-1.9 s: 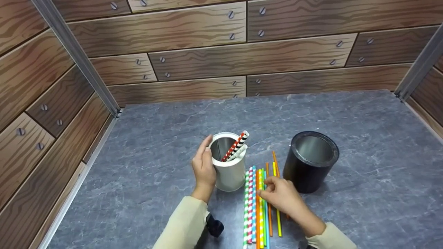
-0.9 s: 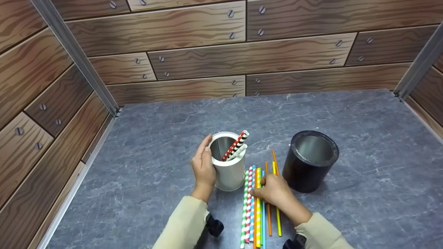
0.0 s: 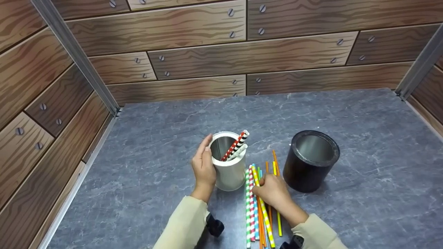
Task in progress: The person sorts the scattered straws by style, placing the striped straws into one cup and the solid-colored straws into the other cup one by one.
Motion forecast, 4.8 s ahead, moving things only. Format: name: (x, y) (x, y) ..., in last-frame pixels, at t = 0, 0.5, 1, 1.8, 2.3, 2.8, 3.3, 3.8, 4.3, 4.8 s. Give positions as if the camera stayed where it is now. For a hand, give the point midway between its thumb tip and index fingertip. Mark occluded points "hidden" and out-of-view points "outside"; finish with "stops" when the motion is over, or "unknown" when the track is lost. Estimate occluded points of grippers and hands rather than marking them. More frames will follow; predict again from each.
yellow and white striped straw: (264, 207) (262, 204) (263, 198) (270, 178) (278, 161) (292, 142) (272, 143) (252, 143) (244, 145) (241, 148)
right hand: (264, 191) (264, 185) (266, 179) (276, 161) (287, 146) (304, 136) (284, 141) (263, 142) (251, 145) (250, 146)

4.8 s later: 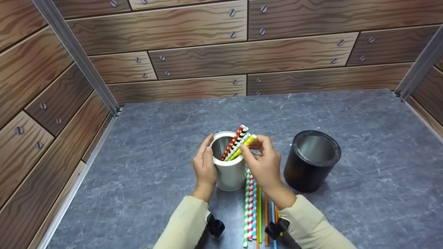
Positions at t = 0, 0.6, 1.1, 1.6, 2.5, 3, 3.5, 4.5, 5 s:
right hand: (252, 146) (253, 149) (266, 154) (265, 165) (259, 188) (257, 189) (256, 189) (256, 186) (258, 185)

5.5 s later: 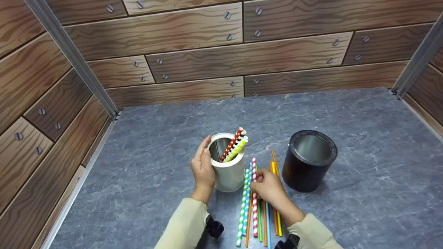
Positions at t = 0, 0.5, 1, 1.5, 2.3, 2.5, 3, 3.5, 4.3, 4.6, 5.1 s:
pink and white striped straw: (255, 197) (255, 192) (258, 181) (261, 169) (274, 146) (277, 144) (271, 145) (254, 147) (241, 149) (237, 152) (238, 152)
right hand: (258, 183) (260, 177) (264, 168) (271, 160) (283, 143) (287, 143) (279, 147) (263, 148) (254, 145) (254, 145) (257, 147)

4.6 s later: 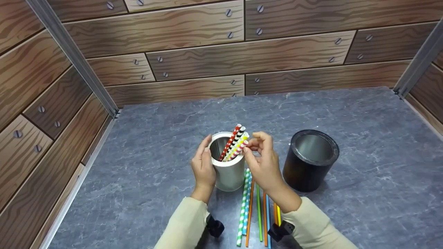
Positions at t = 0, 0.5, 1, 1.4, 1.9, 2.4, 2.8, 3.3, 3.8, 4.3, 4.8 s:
blue and white striped straw: (248, 199) (248, 199) (248, 199) (248, 199) (248, 199) (248, 199) (246, 197) (243, 194) (247, 195) (250, 193) (253, 191)
right hand: (255, 145) (258, 147) (263, 155) (262, 165) (262, 178) (257, 186) (254, 188) (254, 181) (252, 178) (256, 175) (257, 175)

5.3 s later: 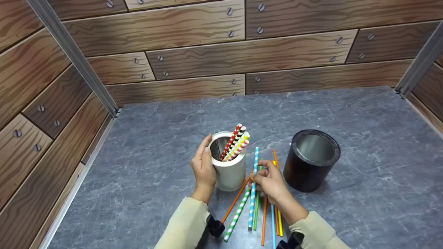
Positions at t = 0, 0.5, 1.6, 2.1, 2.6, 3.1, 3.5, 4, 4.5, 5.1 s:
blue and white striped straw: (253, 187) (256, 177) (274, 143) (273, 141) (271, 142) (256, 147) (245, 151) (238, 154) stops
right hand: (258, 172) (262, 162) (283, 138) (280, 139) (278, 140) (262, 147) (248, 151) (248, 152) (254, 161) (256, 180)

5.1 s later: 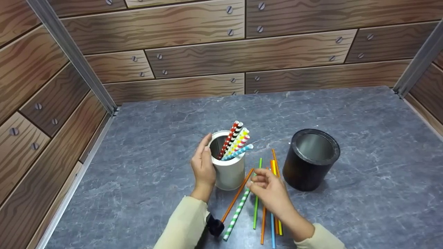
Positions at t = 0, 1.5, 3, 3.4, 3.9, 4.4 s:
green and white striped straw: (240, 205) (237, 201) (240, 196) (240, 194) (244, 188) (249, 179)
right hand: (255, 179) (254, 185) (255, 174) (257, 171) (259, 165) (266, 158)

